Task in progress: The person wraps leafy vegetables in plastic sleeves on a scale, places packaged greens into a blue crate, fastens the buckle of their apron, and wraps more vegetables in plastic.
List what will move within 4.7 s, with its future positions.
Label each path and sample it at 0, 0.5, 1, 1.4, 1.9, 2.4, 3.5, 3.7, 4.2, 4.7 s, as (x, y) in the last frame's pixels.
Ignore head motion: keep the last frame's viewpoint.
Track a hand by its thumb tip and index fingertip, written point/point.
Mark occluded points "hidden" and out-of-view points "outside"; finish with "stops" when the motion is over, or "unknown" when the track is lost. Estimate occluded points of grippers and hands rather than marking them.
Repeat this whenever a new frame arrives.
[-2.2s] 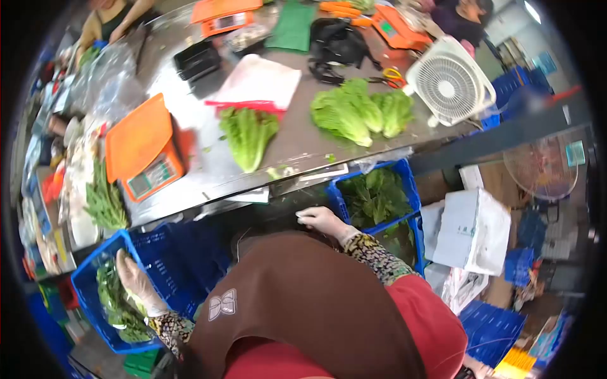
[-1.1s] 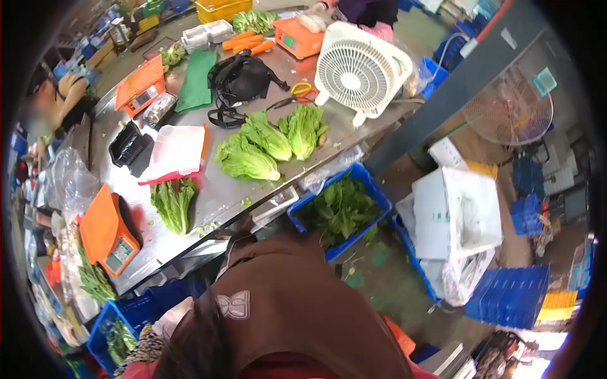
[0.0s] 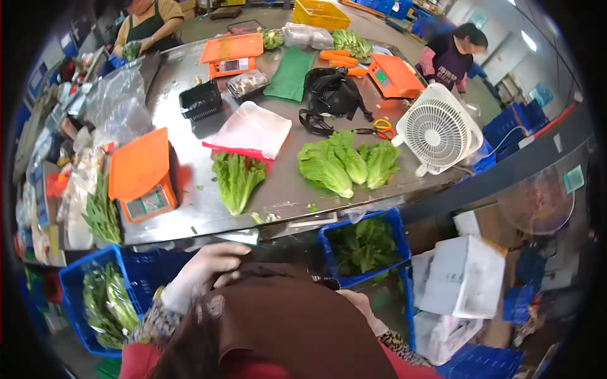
left hand: (238, 266)/(247, 255) (195, 250)/(205, 237) (219, 233)/(232, 222) (218, 245)/(227, 243) (196, 274)/(201, 274) (186, 259)/(188, 259) (179, 294)/(186, 296) (186, 295)/(189, 293) (193, 292)/(185, 269) (187, 301)/(177, 283)
right hand: (334, 306)/(329, 294) (261, 293)/(260, 288) (223, 242)/(230, 235) (237, 245)/(240, 239) (234, 248)/(235, 240) (217, 247)/(217, 240) (180, 285)/(180, 281) (181, 280)/(186, 276) (186, 261)/(185, 259) (177, 266)/(170, 265)

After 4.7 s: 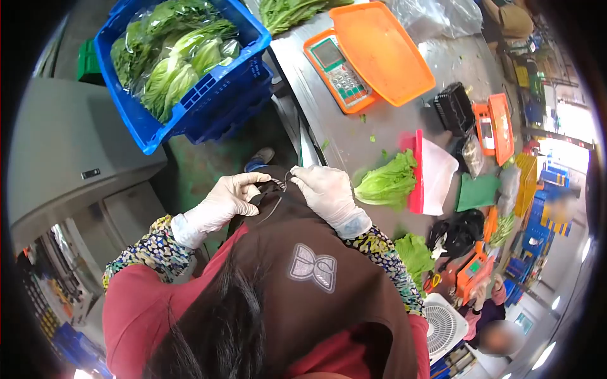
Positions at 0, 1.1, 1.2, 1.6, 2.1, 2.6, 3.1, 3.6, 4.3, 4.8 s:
left hand: (257, 214)/(269, 181) (263, 177)/(271, 184) (264, 178)/(270, 184) (258, 204)/(274, 178) (282, 189)/(286, 186) (286, 185)/(290, 184) (284, 182)/(286, 183) (276, 195)/(278, 189) (272, 209)/(275, 199) (292, 219)/(296, 210)
right hand: (297, 183)/(295, 173) (285, 174)/(289, 172) (285, 174)/(288, 172) (293, 178)/(293, 171) (299, 177)/(299, 171) (310, 179)/(312, 175) (304, 200)/(312, 194) (292, 199)/(298, 197) (350, 275)/(352, 262) (336, 286)/(342, 275)

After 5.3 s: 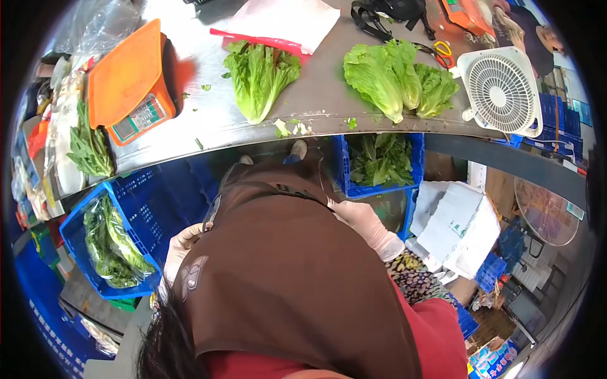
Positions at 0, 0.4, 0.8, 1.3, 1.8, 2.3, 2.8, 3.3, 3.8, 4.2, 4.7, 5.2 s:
left hand: (208, 237)/(210, 223) (234, 206)/(242, 193) (304, 183)/(311, 171) (280, 185)/(305, 167) (278, 151)/(297, 145) (273, 170)/(297, 155) (257, 174)/(286, 153) (325, 189)/(341, 170) (342, 163)/(354, 148) (361, 163)/(377, 148) (352, 151)/(369, 144) (361, 166)/(369, 159)
right hand: (332, 221)/(329, 210) (331, 195)/(329, 185) (340, 233)/(349, 224) (347, 220)/(350, 221) (341, 208)/(342, 202) (353, 209)/(364, 193) (352, 196)/(352, 188) (351, 200)/(356, 189) (353, 181)/(354, 169) (373, 177)/(369, 164) (357, 175)/(354, 157) (357, 177)/(360, 158)

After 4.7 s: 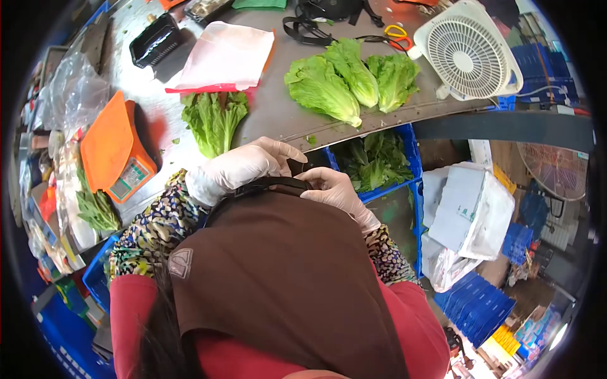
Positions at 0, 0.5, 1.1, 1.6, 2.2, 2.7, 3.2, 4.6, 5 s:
left hand: (281, 177)/(304, 163) (295, 188)/(307, 179) (287, 187)/(302, 174) (291, 183)/(298, 179) (289, 176)/(286, 171) (282, 167)/(281, 165) (293, 172)/(292, 174) (348, 197)/(342, 192) (320, 214)/(306, 210)
right hand: (301, 196)/(298, 179) (300, 199)/(301, 179) (307, 189)/(305, 173) (306, 190)/(302, 174) (303, 191)/(303, 175) (308, 196)/(311, 179) (314, 194)/(313, 177) (364, 176)/(361, 171) (360, 186)/(356, 186)

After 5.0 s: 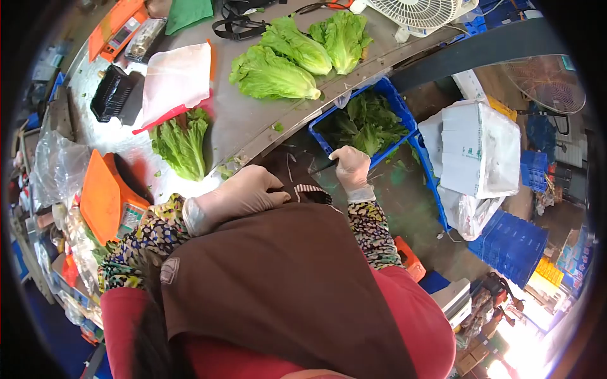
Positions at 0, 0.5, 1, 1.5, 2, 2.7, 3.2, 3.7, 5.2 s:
white wrapping sheet with red edge: (176, 83) (176, 83) (176, 83) (176, 83) (176, 83) (176, 83) (176, 83) (103, 110) (122, 170)
narrow romaine lettuce head: (182, 143) (182, 143) (182, 143) (182, 143) (182, 143) (182, 143) (182, 143) (182, 143) (191, 117)
left hand: (288, 198)/(276, 199) (274, 213)/(271, 207) (244, 231)/(245, 226) (291, 216)/(284, 218) (285, 249)/(285, 240) (222, 243)/(229, 227) (172, 233)/(171, 220) (121, 264)/(118, 258) (67, 215)/(68, 207)
right hand: (338, 157)/(332, 158) (348, 162)/(341, 163) (262, 125)/(242, 134) (354, 165)/(342, 157) (360, 203)/(347, 199) (339, 202)/(337, 194) (213, 137)/(197, 120) (87, 171)/(82, 167) (180, 142)/(181, 136)

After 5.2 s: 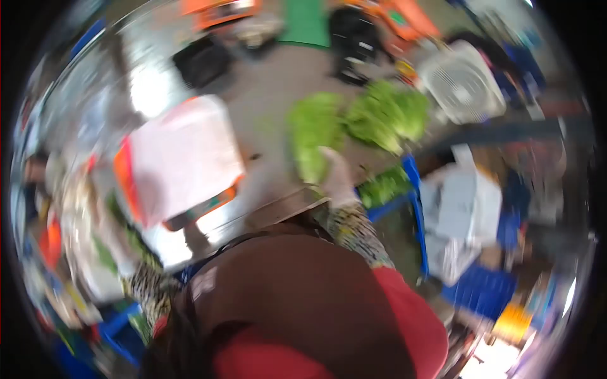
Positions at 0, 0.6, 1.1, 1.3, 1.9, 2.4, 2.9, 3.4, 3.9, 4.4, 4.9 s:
white wrapping sheet with red edge: (180, 159) (180, 159) (180, 159) (180, 159) (180, 159) (180, 159) (180, 159) (189, 150) (184, 176) (216, 147) (235, 146)
narrow romaine lettuce head: (315, 133) (143, 165) (151, 166) (158, 165) (146, 169) (144, 173) (144, 173) (144, 173) (155, 190) (170, 164) (189, 183)
broad romaine lettuce head: (372, 121) (372, 121) (381, 115) (357, 95) (170, 142) (180, 149) (180, 149) (180, 149) (195, 175) (212, 141) (229, 147)
left hand: (117, 173)/(116, 163) (138, 184)/(141, 170) (150, 184)/(129, 181) (151, 189)/(132, 183) (145, 200)/(127, 189) (140, 207)/(124, 199) (161, 274)/(147, 271) (236, 196)/(220, 180) (205, 234)/(196, 231) (154, 189)/(151, 190) (164, 199)/(155, 198)
right hand: (315, 152)/(307, 146) (301, 135)/(317, 108) (385, 131)/(388, 117) (371, 114)/(355, 102) (171, 170)/(172, 156) (201, 154)/(206, 148) (242, 157)/(230, 139) (210, 168)/(203, 168) (136, 188)/(127, 175) (180, 195)/(137, 168) (200, 207)/(155, 184)

